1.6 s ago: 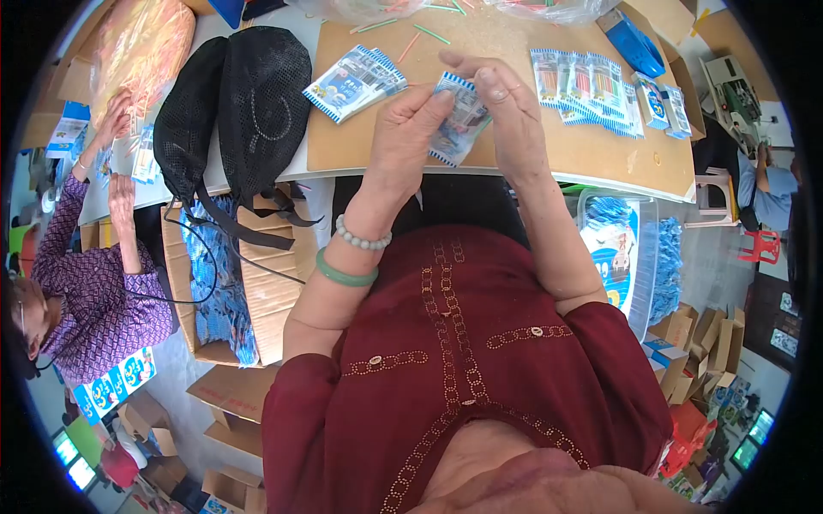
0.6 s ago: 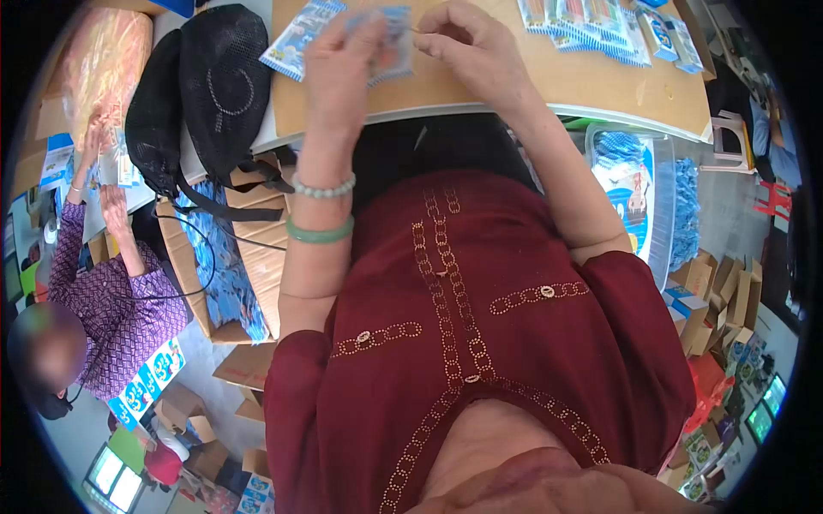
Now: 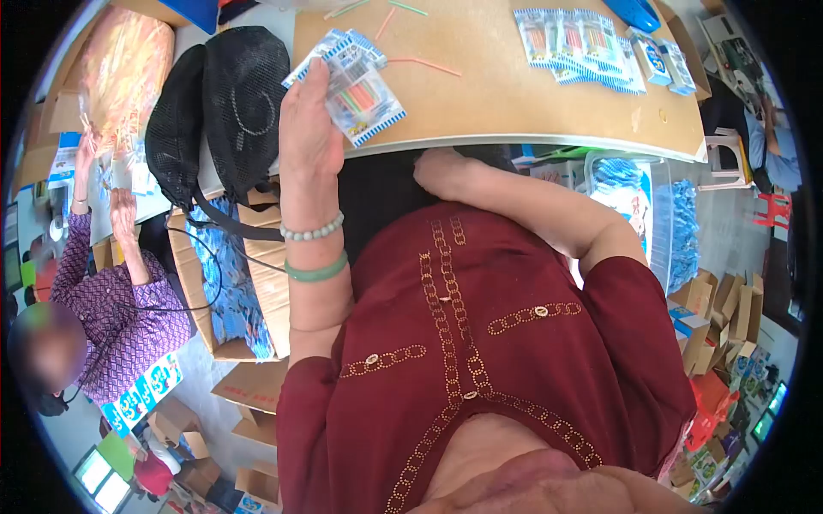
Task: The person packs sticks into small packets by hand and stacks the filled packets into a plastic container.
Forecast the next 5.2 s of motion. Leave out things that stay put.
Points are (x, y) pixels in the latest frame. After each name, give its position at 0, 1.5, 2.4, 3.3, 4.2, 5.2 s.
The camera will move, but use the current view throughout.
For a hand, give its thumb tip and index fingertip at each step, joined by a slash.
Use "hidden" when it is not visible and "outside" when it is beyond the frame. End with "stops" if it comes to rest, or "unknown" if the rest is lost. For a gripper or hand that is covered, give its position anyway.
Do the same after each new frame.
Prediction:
blue and white striped packet: (356, 95) (352, 85) (344, 92) (395, 72) (400, 90) (581, 37)
left hand: (317, 60)/(342, 55) (341, 89)/(349, 94) (336, 98)/(332, 103) (381, 97)/(375, 90) (385, 87)/(387, 73) (413, 55)/(408, 41)
right hand: (431, 180)/(432, 177) outside (445, 22)/(440, 17) (442, 20)/(442, 7) (411, 69)/(389, 52) (586, 46)/(583, 37)

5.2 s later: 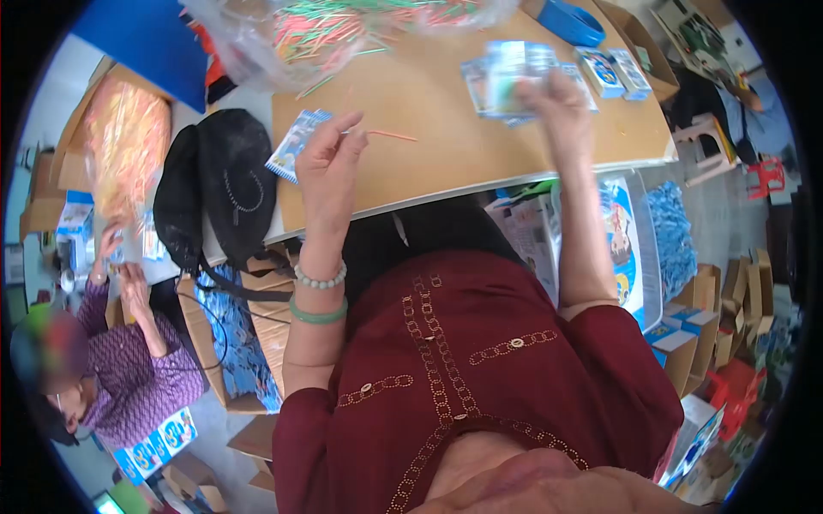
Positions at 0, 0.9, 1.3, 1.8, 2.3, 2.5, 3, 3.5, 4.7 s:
blue and white striped packet: (517, 77) hidden hidden hidden hidden hidden (537, 75) stops
blue and white striped packet: (294, 145) (294, 145) (287, 128) (269, 148) (281, 145) (281, 136) (392, 70) (378, 68) (348, 138)
bunch of colored sticks: hidden hidden hidden hidden (335, 4) (346, 8) hidden hidden (393, 107)
left hand: (363, 135)/(359, 121) (293, 134)/(281, 137) (274, 125)/(268, 121) (260, 139)/(257, 133) (278, 140)/(277, 128) (277, 128)/(279, 111) (390, 66)/(392, 51) (368, 56)/(369, 44) (335, 126)/(342, 116)
right hand: (519, 87)/(517, 78) (332, 31)/(328, 28) (335, 9)/(338, 3) (334, 44)/(327, 34) (354, 17)/(347, 6) (345, 18)/(342, 15) (381, 88)/(376, 66) (359, 91)/(348, 66) (387, 94)/(385, 91)

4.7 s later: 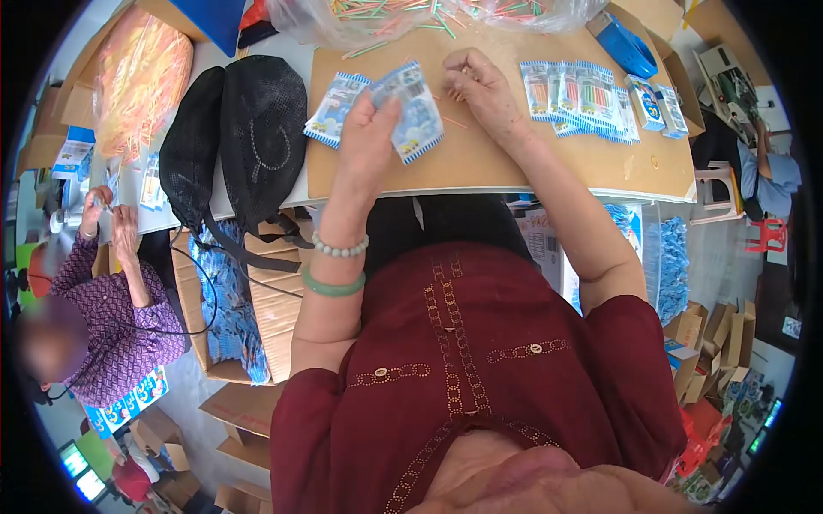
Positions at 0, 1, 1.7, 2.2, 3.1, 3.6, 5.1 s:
blue and white striped packet: (409, 112) (444, 146) (451, 140) (450, 137) (442, 114) (504, 100) hidden
bunch of colored sticks: (453, 90) (468, 95) (471, 110) (472, 104) hidden hidden hidden
left hand: (396, 95)/(405, 86) (452, 130)/(449, 129) (458, 134)/(455, 129) (448, 131)/(446, 119) (437, 113)/(443, 106) (433, 90)/(440, 81) (327, 108)/(331, 100)
right hand: (449, 74)/(448, 71) (489, 70)/(477, 71) (487, 87)/(480, 96) (511, 82)/(497, 88) (458, 119)/(448, 108) (508, 107)/(501, 93) (419, 51)/(424, 48)

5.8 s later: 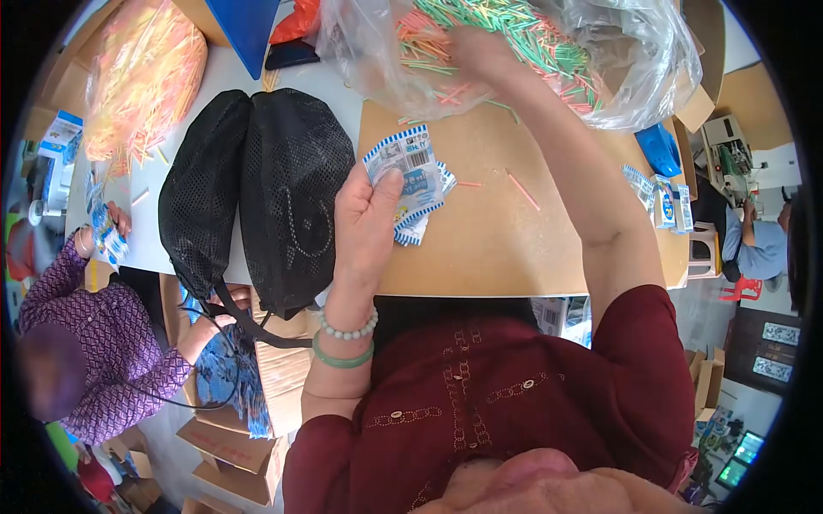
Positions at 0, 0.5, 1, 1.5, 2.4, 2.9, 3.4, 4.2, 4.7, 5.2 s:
blue and white striped packet: (406, 176) (449, 177) (539, 205) (537, 213) (499, 242) (508, 252) (515, 263) (520, 264) (524, 272) (523, 272)
bunch of colored sticks: hidden (529, 72) hidden hidden (585, 241) (575, 236) (584, 256) (596, 259) (584, 279) (590, 264)
left hand: (401, 173)/(405, 154) (446, 171)/(452, 149) (538, 196)/(547, 188) (533, 206)/(539, 194) (510, 232)/(503, 229) (519, 244)/(508, 248) (526, 262)/(518, 264) (523, 261)/(511, 267) (533, 267)/(519, 270) (523, 268)/(516, 265)
right hand: (453, 53)/(458, 45) (521, 95)/(507, 97) (516, 216)/(501, 192) (502, 204)/(495, 191) (638, 221)/(608, 208) (593, 217)/(584, 213) (593, 239)/(591, 230) (618, 247)/(617, 238) (605, 270)/(606, 261) (626, 247)/(618, 239)

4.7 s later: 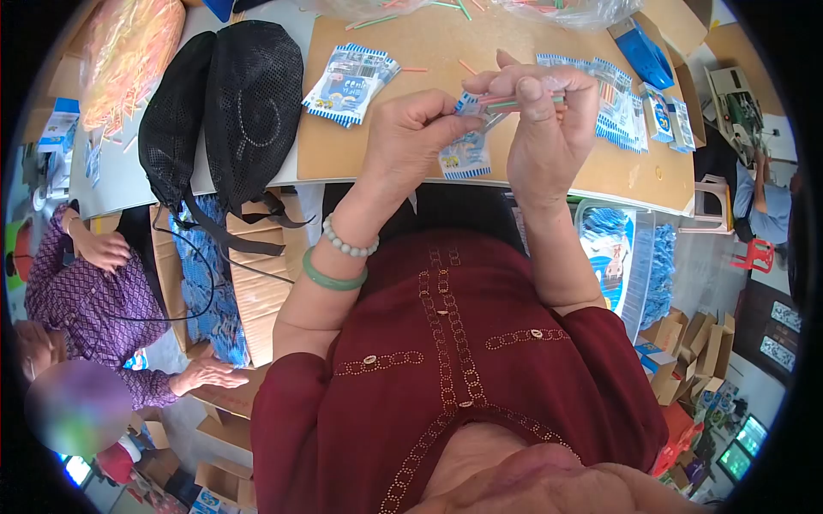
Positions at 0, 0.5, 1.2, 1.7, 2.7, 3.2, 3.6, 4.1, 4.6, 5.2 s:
blue and white striped packet: (468, 136) (469, 139) (481, 149) (476, 137) (464, 106) (622, 98) stops
blue and white striped packet: (346, 84) (346, 84) (346, 84) (346, 84) (346, 84) (346, 84) (351, 77) (331, 63) (356, 58) (498, 82)
left hand: (473, 126)/(458, 131) (464, 130)/(455, 127) (482, 145)/(475, 141) (475, 130)/(467, 129) (476, 96)/(482, 85) (360, 81)/(341, 59) (344, 75)/(325, 64) (312, 54)/(310, 54) (331, 37)/(340, 26) (488, 67)/(496, 48)
right hand: (532, 85)/(538, 84) (561, 67)/(553, 66) (554, 90)/(555, 88) (534, 88)/(531, 92) (468, 124)/(462, 101) (627, 94)/(643, 89) outside outside outside (463, 67)/(464, 56)

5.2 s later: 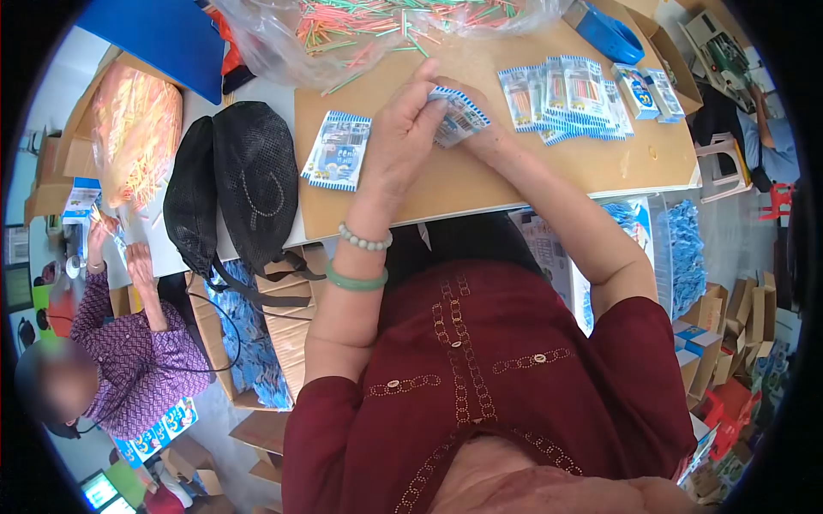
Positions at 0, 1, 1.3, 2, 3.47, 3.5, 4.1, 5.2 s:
blue and white striped packet: (457, 116) (404, 160) (392, 173) (434, 186) (348, 191) (347, 191) (348, 195) (374, 175)
bunch of colored sticks: hidden hidden (460, 110) (441, 138) hidden hidden hidden hidden
loose orange sticks: hidden hidden (400, 168) (400, 168) (400, 168) (400, 168) (396, 141) hidden
left hand: (440, 106)/(445, 85) (387, 143)/(396, 134) (392, 155)/(391, 163) (443, 176)/(434, 175) (343, 175)/(344, 175) (344, 177)/(344, 178) (331, 181)/(332, 167) (362, 182)/(365, 182)
right hand: (422, 111)/(422, 99) (431, 106)/(429, 104) (454, 70)/(449, 77) (457, 95)/(447, 102) (385, 120)/(401, 109) (384, 121)/(399, 111) (418, 112)/(425, 106) (420, 130)/(416, 126)

